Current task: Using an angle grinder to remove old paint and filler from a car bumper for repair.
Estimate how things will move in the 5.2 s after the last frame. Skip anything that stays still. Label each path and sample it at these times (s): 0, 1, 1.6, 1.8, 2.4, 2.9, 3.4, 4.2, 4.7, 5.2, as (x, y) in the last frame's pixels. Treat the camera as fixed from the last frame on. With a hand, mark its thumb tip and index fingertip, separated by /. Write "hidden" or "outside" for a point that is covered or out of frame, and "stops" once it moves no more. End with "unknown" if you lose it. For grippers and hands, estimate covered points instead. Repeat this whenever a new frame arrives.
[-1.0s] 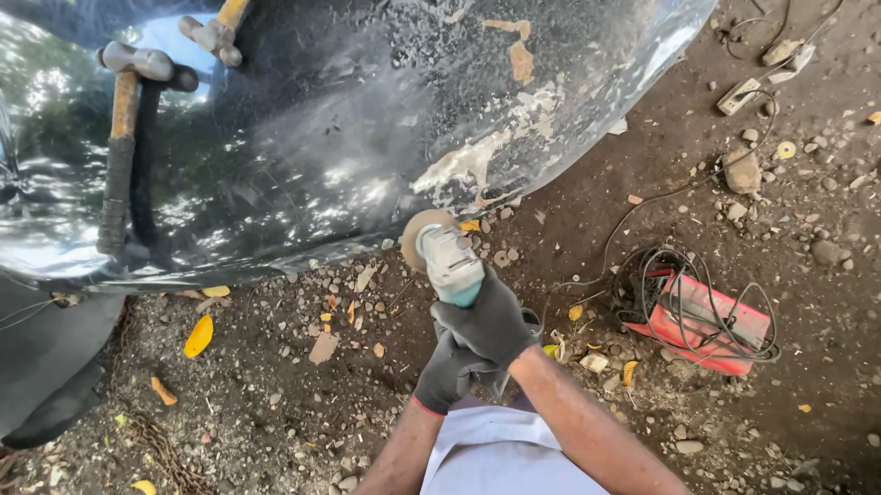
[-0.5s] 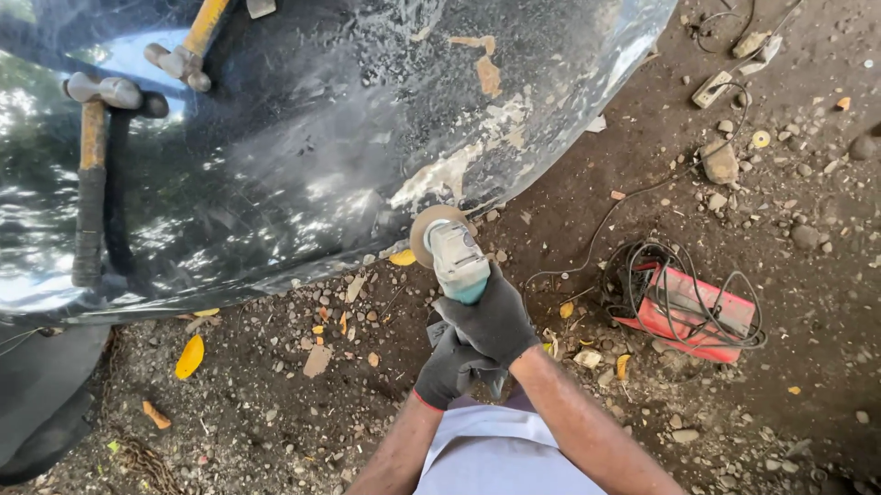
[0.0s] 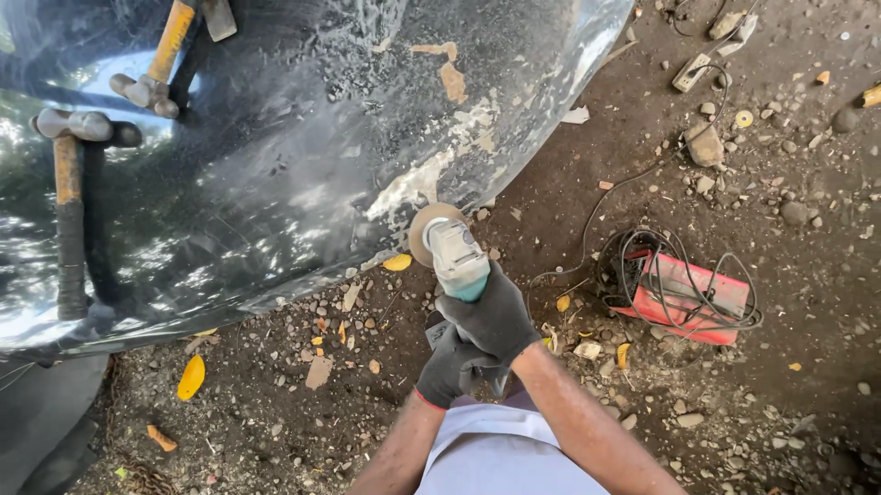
teal and silver angle grinder: (453, 254) (466, 243) (486, 209) (464, 218) (460, 195) (460, 195) (463, 192) (510, 149) (512, 122) (465, 173)
left hand: (491, 368)/(501, 363) (513, 356)/(521, 350) (534, 330)/(536, 313) (519, 316)/(521, 298) (515, 301)/(520, 281) (526, 305)/(535, 300) (533, 301)/(540, 294) (575, 253)/(579, 226) (582, 226)/(584, 211) (555, 267)/(559, 259)
right hand: (441, 302)/(460, 268) (454, 284)/(481, 255) (468, 259)/(486, 219) (451, 266)/(468, 229) (446, 239)/(471, 201) (451, 238)/(466, 205) (462, 234)/(480, 199) (510, 188)/(519, 158) (512, 167)/(515, 135) (470, 219)/(474, 181)

